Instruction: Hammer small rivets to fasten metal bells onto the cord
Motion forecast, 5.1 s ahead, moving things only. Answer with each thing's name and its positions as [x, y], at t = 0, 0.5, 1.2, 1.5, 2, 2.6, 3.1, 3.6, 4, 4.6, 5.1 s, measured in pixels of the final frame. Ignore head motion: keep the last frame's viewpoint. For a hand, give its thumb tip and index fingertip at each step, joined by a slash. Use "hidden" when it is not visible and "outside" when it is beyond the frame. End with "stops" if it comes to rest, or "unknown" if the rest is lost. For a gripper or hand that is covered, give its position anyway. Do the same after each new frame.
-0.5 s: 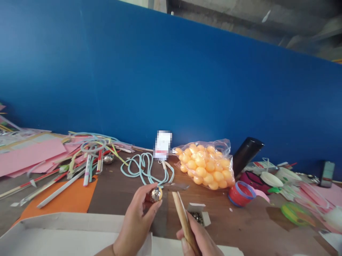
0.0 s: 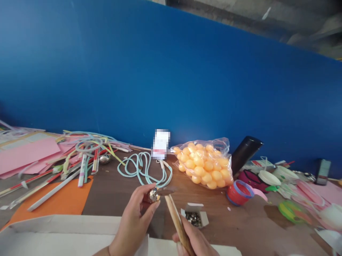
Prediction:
orange ball covered in silver tacks: [154, 195] [156, 197] [156, 197] [156, 197] [155, 195] [155, 197] [148, 191] [152, 195] [155, 199] [158, 202] [162, 206]
small wooden-handled hammer: hidden [179, 228] [178, 229] [181, 227] [178, 226] [181, 227] [179, 232] outside stops
left hand: [155, 201]/[154, 186] [156, 202]/[155, 187] [156, 202]/[155, 187] [156, 202]/[155, 188] [157, 203]/[154, 187] [157, 203]/[154, 186] [151, 197]/[146, 182] unknown

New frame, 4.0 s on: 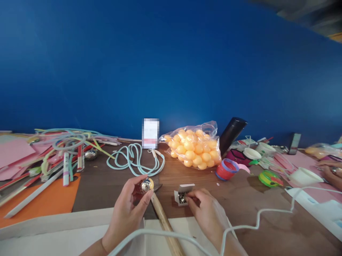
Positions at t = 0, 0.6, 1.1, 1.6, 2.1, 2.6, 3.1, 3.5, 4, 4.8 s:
orange ball covered in silver tacks: [147, 186] [150, 188] [154, 190] [164, 200] [165, 202] [166, 206] [167, 207] [167, 208] [167, 207] [165, 205]
small silver tack: hidden hidden [176, 197] [175, 199] [173, 206] [172, 206] [173, 207] [173, 208] [172, 208] [171, 204]
left hand: [148, 192]/[144, 177] [152, 192]/[150, 179] [155, 197]/[154, 181] [167, 207]/[165, 189] [167, 213]/[166, 192] [166, 215]/[167, 195] [166, 215]/[168, 195] [167, 216]/[169, 197] [166, 217]/[169, 196] [167, 215]/[168, 193]
right hand: [191, 197]/[188, 199] [188, 193]/[187, 198] [179, 196]/[179, 197] [180, 198]/[179, 202] [177, 205]/[174, 206] [176, 205]/[173, 206] [175, 207]/[175, 209] [175, 208]/[175, 210] [176, 208]/[175, 210] [174, 204]/[174, 208]

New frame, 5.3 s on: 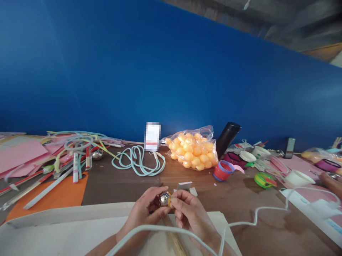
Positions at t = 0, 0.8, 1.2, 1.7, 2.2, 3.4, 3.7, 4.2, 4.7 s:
orange ball covered in silver tacks: [166, 200] [165, 201] [165, 202] [166, 203] [146, 177] [148, 156] stops
small wooden-handled hammer: [174, 235] [174, 235] [174, 235] [174, 235] [174, 235] [165, 183] [163, 184] [168, 181] [162, 180]
left hand: [168, 207]/[168, 189] [167, 209]/[168, 192] [165, 211]/[168, 192] [167, 213]/[168, 194] [148, 182]/[145, 169] [150, 160]/[148, 152] stops
right hand: [174, 197]/[175, 202] [172, 202]/[174, 205] [171, 203]/[174, 206] [172, 202]/[175, 204] [185, 195]/[185, 199] [162, 178]/[163, 164] [161, 182]/[161, 166] [164, 179]/[164, 165] [161, 181]/[163, 169]

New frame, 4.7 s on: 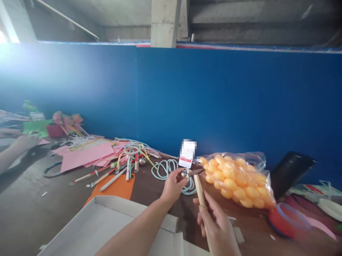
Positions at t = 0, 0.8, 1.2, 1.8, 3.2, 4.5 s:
orange ball covered in silver tacks: [185, 174] [187, 176] [187, 176] [188, 177] [176, 170] [184, 177]
small wooden-handled hammer: [203, 203] [208, 209] [209, 208] [209, 204] [201, 216] [194, 222]
left hand: [188, 179]/[185, 169] [190, 182]/[187, 172] [189, 180]/[186, 171] [189, 181]/[186, 172] [181, 171]/[176, 167] [187, 178]/[183, 173]
right hand: [201, 203]/[201, 190] [205, 207]/[203, 192] [206, 209]/[204, 193] [206, 207]/[204, 193] [199, 216]/[196, 200] outside/[197, 232]

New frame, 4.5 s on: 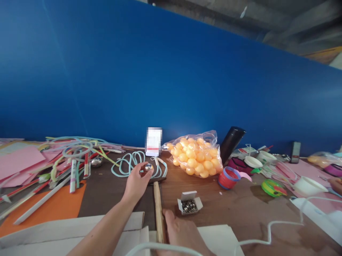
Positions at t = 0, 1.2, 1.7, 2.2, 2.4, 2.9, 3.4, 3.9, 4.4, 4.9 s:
orange ball covered in silver tacks: [149, 168] [149, 168] [153, 169] [161, 177] stops
small wooden-handled hammer: [159, 212] [186, 212] stops
small white cardboard box of tacks: [190, 206] [190, 206] [198, 199] [205, 193] [197, 191] [197, 195] [196, 195] [192, 193] stops
left hand: [152, 169]/[148, 164] [152, 169]/[149, 163] [157, 172]/[155, 165] [163, 180]/[162, 172] stops
right hand: [162, 247]/[164, 217] [209, 188]/[202, 182] unknown

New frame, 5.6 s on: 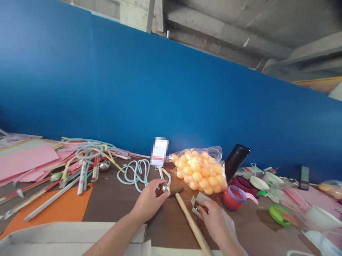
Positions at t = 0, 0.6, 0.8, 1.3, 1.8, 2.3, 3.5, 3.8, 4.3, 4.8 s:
orange ball covered in silver tacks: [165, 188] [165, 189] [165, 188] [163, 184] [164, 181] [166, 184] [167, 186] stops
small silver tack: hidden hidden [200, 200] [173, 182] [169, 187] [171, 186] [170, 188] stops
left hand: [166, 191]/[166, 182] [166, 191]/[166, 182] [167, 192]/[166, 182] [166, 187]/[164, 179] [165, 183]/[165, 177] [164, 182]/[166, 177] [167, 186]/[169, 181] [167, 186]/[169, 180] stops
right hand: [203, 207]/[201, 211] [207, 204]/[205, 209] [202, 199]/[200, 204] [175, 182]/[174, 182] [171, 186]/[171, 185] [174, 185]/[173, 185] [173, 187]/[172, 189] stops

